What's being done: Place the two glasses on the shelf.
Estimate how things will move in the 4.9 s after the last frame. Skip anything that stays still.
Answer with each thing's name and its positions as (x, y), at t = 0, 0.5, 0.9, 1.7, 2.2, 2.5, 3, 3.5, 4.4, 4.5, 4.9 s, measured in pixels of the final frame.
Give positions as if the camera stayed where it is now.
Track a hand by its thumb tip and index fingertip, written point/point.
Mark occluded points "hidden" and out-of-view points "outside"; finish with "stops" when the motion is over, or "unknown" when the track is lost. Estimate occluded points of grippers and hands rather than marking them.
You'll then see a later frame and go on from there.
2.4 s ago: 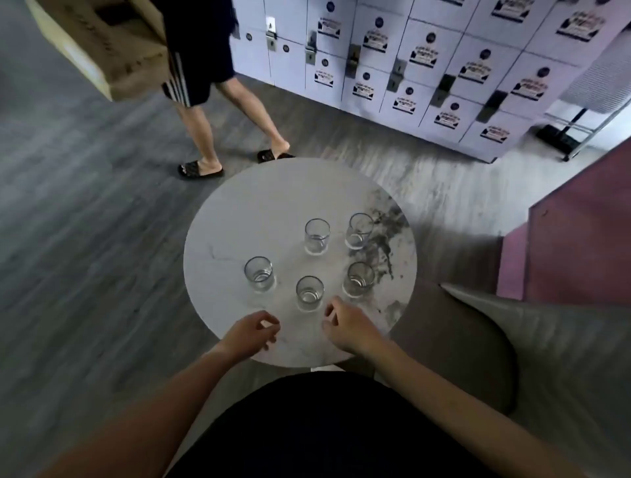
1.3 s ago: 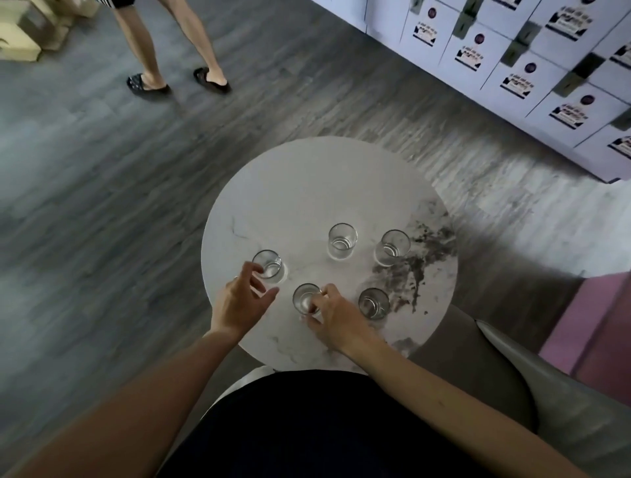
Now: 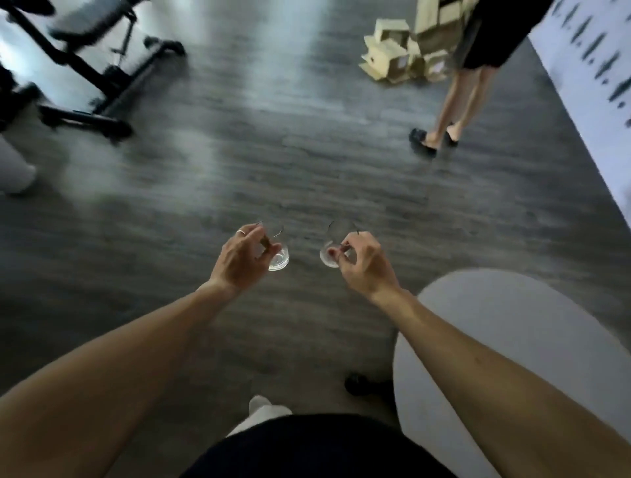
clear drinking glass: (273, 246) (72, 67) outside outside outside outside outside outside outside outside outside
clear drinking glass: (338, 244) (163, 70) (15, 17) outside outside outside outside outside outside outside outside
left hand: (278, 248)/(268, 245) (82, 61)/(63, 67) outside outside outside outside outside outside outside outside outside
right hand: (332, 252)/(345, 256) (148, 70)/(168, 74) outside/(20, 16) outside outside outside outside outside outside outside outside

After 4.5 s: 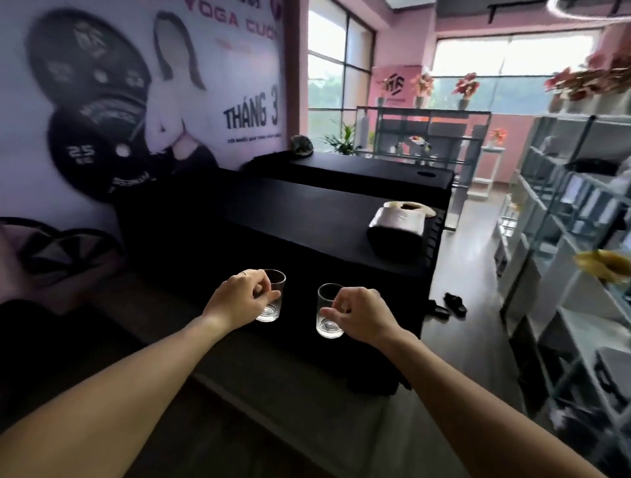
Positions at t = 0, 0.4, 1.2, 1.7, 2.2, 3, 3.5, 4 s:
clear drinking glass: (269, 296) (215, 263) (54, 237) (15, 219) outside outside outside outside
clear drinking glass: (331, 310) (277, 256) (117, 226) (74, 208) (25, 191) outside outside outside
left hand: (278, 293)/(266, 296) (221, 259)/(210, 264) (60, 233)/(49, 238) (22, 215)/(12, 218) outside outside outside outside
right hand: (321, 312)/(336, 315) (270, 260)/(281, 259) (111, 230)/(124, 228) (69, 211)/(80, 209) (19, 192)/(29, 192) outside outside outside

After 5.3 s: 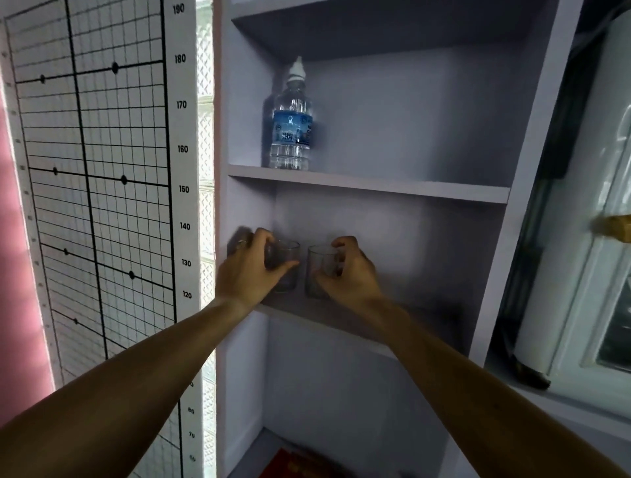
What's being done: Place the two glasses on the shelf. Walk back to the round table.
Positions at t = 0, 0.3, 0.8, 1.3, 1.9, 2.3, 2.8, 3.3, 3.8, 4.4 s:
clear drinking glass: (283, 265) (277, 258) (274, 255) (275, 255) (275, 255) hidden hidden hidden hidden hidden
clear drinking glass: (321, 271) (311, 266) (303, 260) (303, 259) (303, 259) hidden hidden hidden hidden hidden
left hand: (296, 263)/(272, 244) (280, 257)/(268, 253) (274, 265)/(276, 261) (277, 274)/(276, 263) (189, 378)/(191, 369) outside unknown
right hand: (314, 272)/(330, 245) (309, 274)/(326, 249) (314, 276)/(308, 271) (309, 279)/(307, 270) (212, 367)/(210, 358) outside outside unknown

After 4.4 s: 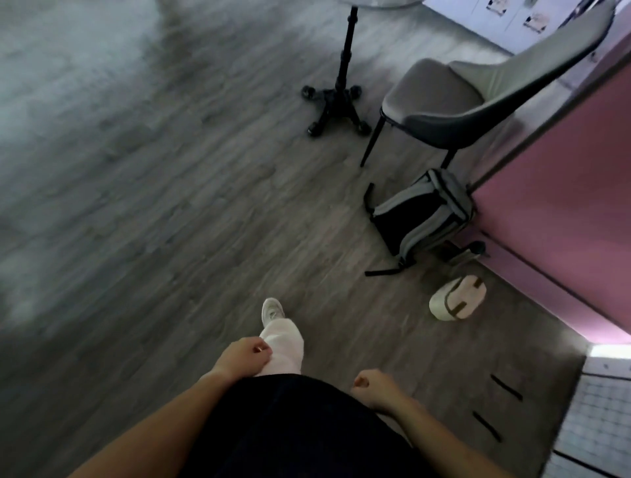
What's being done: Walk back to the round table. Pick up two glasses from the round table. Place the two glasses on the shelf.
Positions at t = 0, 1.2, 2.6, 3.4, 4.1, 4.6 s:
left hand: (269, 355)/(269, 360) (318, 106)/(317, 111) outside outside outside outside
right hand: (355, 391)/(359, 401) (367, 112)/(365, 122) outside outside outside outside

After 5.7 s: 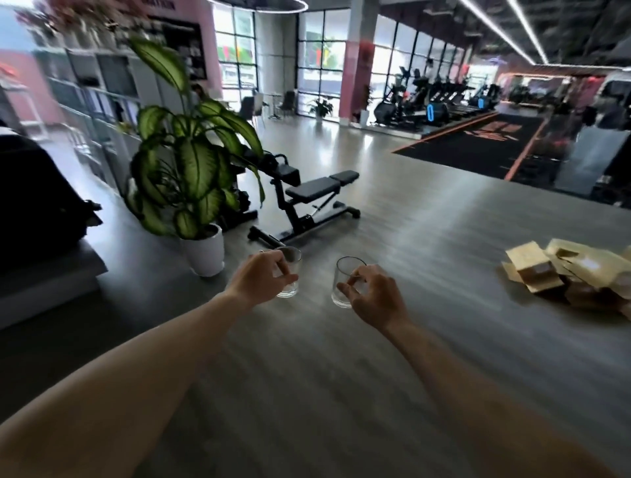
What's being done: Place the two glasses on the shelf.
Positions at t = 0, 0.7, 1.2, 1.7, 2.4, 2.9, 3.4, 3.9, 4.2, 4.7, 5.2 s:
clear drinking glass: (287, 272) (200, 205) (124, 166) (88, 145) (43, 129) outside outside outside outside outside outside
clear drinking glass: (348, 282) (237, 201) (159, 162) (118, 135) (77, 125) (31, 121) outside outside outside outside outside
left hand: (296, 278)/(285, 277) (207, 210)/(199, 210) (133, 174)/(123, 172) (95, 151)/(89, 150) (49, 134)/(43, 133) (3, 130)/outside outside outside outside outside outside
right hand: (340, 286)/(349, 288) (233, 206)/(240, 205) (155, 167)/(163, 166) (115, 140)/(122, 138) (74, 128)/(80, 128) (28, 124)/(34, 123) outside outside outside outside outside

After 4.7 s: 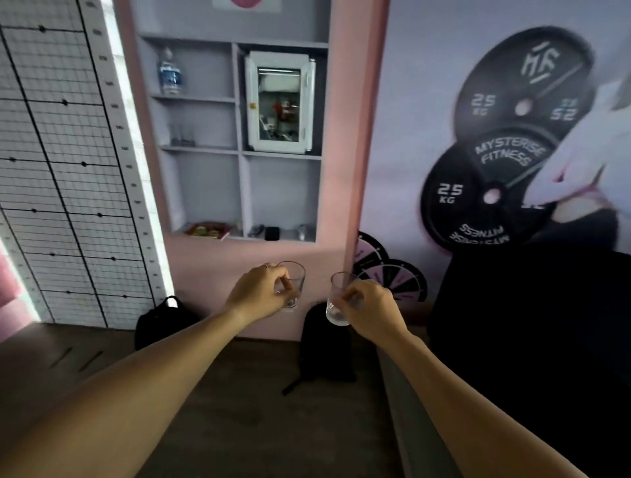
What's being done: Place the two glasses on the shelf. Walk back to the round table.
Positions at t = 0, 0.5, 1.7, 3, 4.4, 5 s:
clear drinking glass: (290, 286) (258, 223) (179, 161) (172, 134) (171, 132) hidden
clear drinking glass: (341, 299) (292, 223) (203, 163) (188, 136) (183, 133) hidden
left hand: (299, 297)/(287, 293) (265, 229)/(257, 227) (185, 164)/(178, 164) (178, 134)/(168, 125) (152, 151)/(151, 149) (97, 285)/(96, 287)
right hand: (333, 302)/(345, 304) (286, 225)/(294, 226) (199, 164)/(203, 164) (181, 132)/(190, 125) (162, 151)/(163, 150) (134, 257)/(135, 258)

